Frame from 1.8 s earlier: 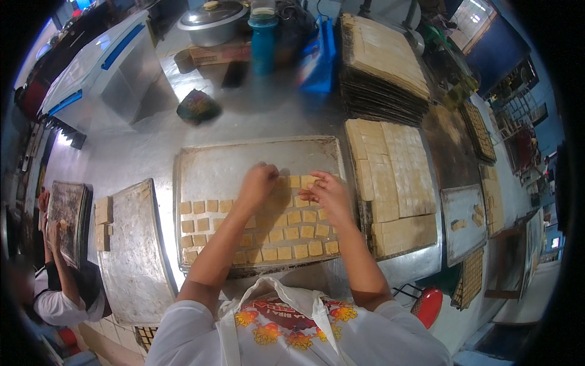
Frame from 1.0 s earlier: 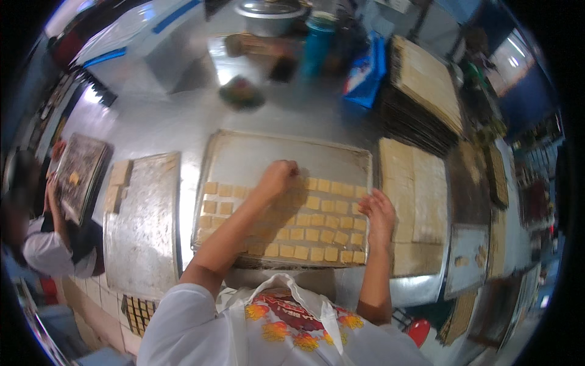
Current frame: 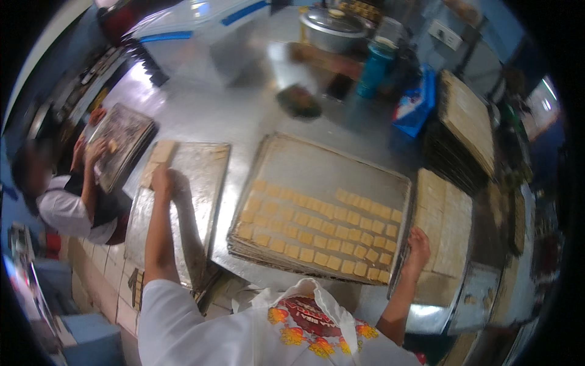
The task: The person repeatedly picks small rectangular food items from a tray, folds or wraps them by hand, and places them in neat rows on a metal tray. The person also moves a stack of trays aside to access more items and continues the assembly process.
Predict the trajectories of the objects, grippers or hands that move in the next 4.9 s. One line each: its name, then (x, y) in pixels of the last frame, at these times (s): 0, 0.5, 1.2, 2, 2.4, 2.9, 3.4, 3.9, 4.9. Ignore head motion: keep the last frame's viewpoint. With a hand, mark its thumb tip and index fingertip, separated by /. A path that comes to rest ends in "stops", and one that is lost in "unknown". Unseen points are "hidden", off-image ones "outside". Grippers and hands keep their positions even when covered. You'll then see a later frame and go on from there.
yellow dough square: (159, 170) (330, 188) (330, 191) (330, 191) hidden hidden hidden hidden hidden
small stack of dough squares: hidden hidden hidden (166, 148) (300, 192) (335, 194) (344, 197) (325, 194) (315, 187)
left hand: (169, 168)/(169, 165) (321, 186)/(328, 181) (251, 157)/(253, 148) (165, 159)/(163, 158) (289, 186)/(294, 179) (325, 192)/(328, 184) (312, 183)/(315, 179) (303, 182)/(302, 178) (288, 179)/(289, 174)
right hand: (413, 234)/(416, 228) (398, 238)/(402, 229) (402, 238)/(406, 229) (413, 233)/(418, 225) (313, 209)/(322, 184) (330, 201)/(334, 188) (345, 199)/(345, 189) (328, 194)/(322, 184) (319, 191)/(317, 180)

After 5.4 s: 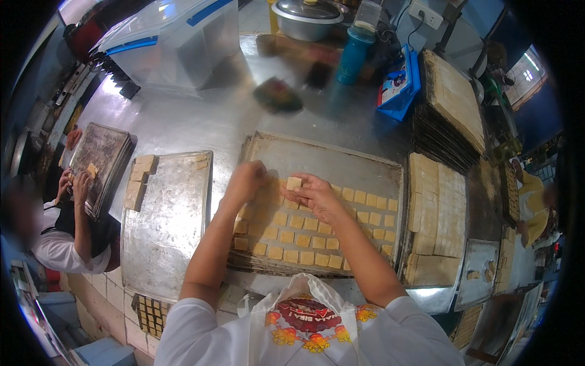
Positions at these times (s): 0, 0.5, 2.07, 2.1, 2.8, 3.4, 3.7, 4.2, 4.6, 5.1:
small stack of dough squares: (294, 184) (280, 179) (266, 157) (267, 157) hidden hidden hidden hidden hidden hidden
small stack of dough squares: (146, 163) (146, 163) (144, 163) (145, 162) (277, 166) (296, 165) (301, 165) (312, 171) (320, 172) (327, 175)
left hand: (265, 177)/(262, 173) (273, 174)/(270, 171) (156, 165)/(150, 164) (156, 166)/(150, 164) (267, 166)/(267, 162) (266, 161)/(268, 155) (262, 160)/(264, 155) (280, 164)/(280, 158) (305, 169)/(304, 163) (307, 171)/(311, 164)
right hand: (295, 187)/(292, 178) (288, 178)/(285, 175) (263, 167)/(262, 155) (264, 166)/(263, 154) (271, 177)/(272, 156) (293, 170)/(290, 156) (300, 169)/(295, 159) (310, 173)/(304, 163) (310, 178)/(307, 164) (324, 181)/(321, 166)

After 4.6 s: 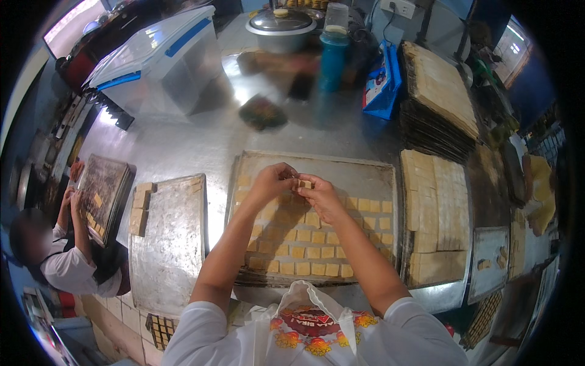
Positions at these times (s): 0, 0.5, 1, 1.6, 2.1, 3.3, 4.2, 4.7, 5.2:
small stack of dough squares: (304, 184) (313, 186) (335, 185) (332, 184) (327, 188) (327, 188) (327, 188) (327, 188) hidden
small stack of dough squares: hidden hidden hidden hidden (148, 192) (148, 192) (145, 184) (145, 182) (361, 196)
left hand: (294, 181)/(292, 176) (297, 183)/(300, 176) (312, 181)/(309, 178) (312, 181)/(313, 175) (307, 203)/(311, 195) (287, 240)/(288, 230) (158, 185)/(155, 183) (151, 181)/(149, 180) (336, 194)/(337, 181)
right hand: (300, 190)/(296, 177) (315, 191)/(311, 177) (336, 184)/(334, 181) (330, 184)/(330, 174) (314, 204)/(313, 193) outside (385, 252)/(376, 242) (404, 228)/(401, 215) (334, 207)/(341, 183)

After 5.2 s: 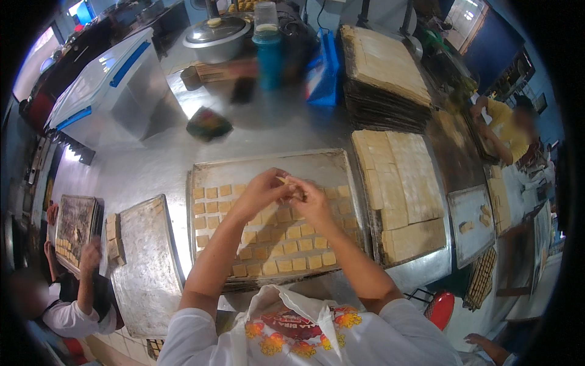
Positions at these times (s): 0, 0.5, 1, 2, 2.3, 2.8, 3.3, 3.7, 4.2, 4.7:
small stack of dough squares: (292, 187) (331, 189) (335, 187) (328, 180) (327, 179) (348, 185) (354, 186) (348, 181) (353, 180) (367, 176)
left hand: (287, 189)/(287, 175) (274, 203)/(273, 197) (286, 204)/(289, 188) (291, 178)/(289, 174) (305, 181)/(306, 175) (302, 200)/(302, 194) (313, 198)/(315, 188) (330, 182)/(330, 177) (324, 176)/(325, 171) (337, 177)/(335, 169)
right hand: (289, 202)/(292, 177) (330, 193)/(322, 186) (324, 196)/(323, 184) (320, 185)/(317, 175) (322, 184)/(319, 174) (340, 192)/(338, 181) (338, 192)/(338, 181) (333, 189)/(331, 177) (351, 185)/(349, 174) (362, 182)/(361, 176)

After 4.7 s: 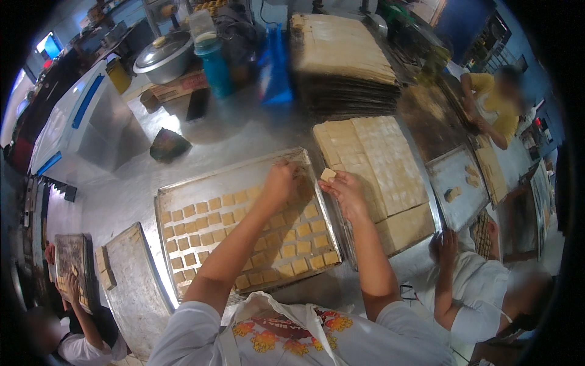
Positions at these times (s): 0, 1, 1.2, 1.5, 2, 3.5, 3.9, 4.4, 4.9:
small stack of dough squares: (328, 175) (298, 162) (298, 162) (298, 163) (298, 163) hidden hidden hidden hidden
small stack of dough squares: hidden hidden hidden hidden (107, 280) (274, 178) (291, 171) (297, 168) (277, 174)
left hand: (302, 177)/(299, 169) (281, 170)/(282, 158) (279, 174)/(279, 160) (274, 191)/(274, 182) (150, 216)/(147, 216) (268, 179)/(269, 173) (280, 171)/(282, 165) (264, 164)/(267, 160) (259, 171)/(257, 166)
right hand: (330, 178)/(329, 172) (303, 169)/(299, 155) (303, 169)/(299, 155) (307, 166)/(305, 155) (318, 161)/(315, 149) (267, 188)/(271, 169) (289, 177)/(289, 163) (300, 171)/(299, 162) (282, 176)/(277, 166)

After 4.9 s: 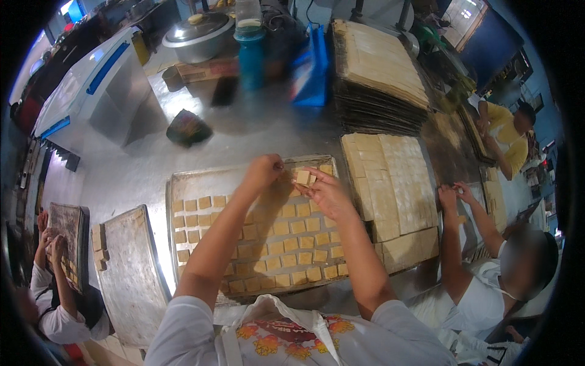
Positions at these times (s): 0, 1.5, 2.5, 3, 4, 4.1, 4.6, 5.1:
small stack of dough squares: (304, 178) (280, 181) (258, 175) (268, 173) (239, 181) (238, 181) hidden hidden
small stack of dough squares: hidden hidden hidden hidden (99, 256) (99, 256) (101, 251) (200, 193)
left hand: (281, 171)/(280, 165) (261, 175)/(261, 169) (249, 173)/(250, 171) (242, 175)/(239, 169) (151, 214)/(149, 210) (117, 240)/(111, 237) (110, 253)/(108, 253) (201, 195)/(203, 186)
right hand: (307, 181)/(302, 169) (281, 182)/(278, 169) (260, 173)/(260, 171) (272, 174)/(273, 164) (255, 183)/(253, 169) (255, 181)/(253, 167) (260, 173)/(258, 160) (208, 203)/(208, 181)

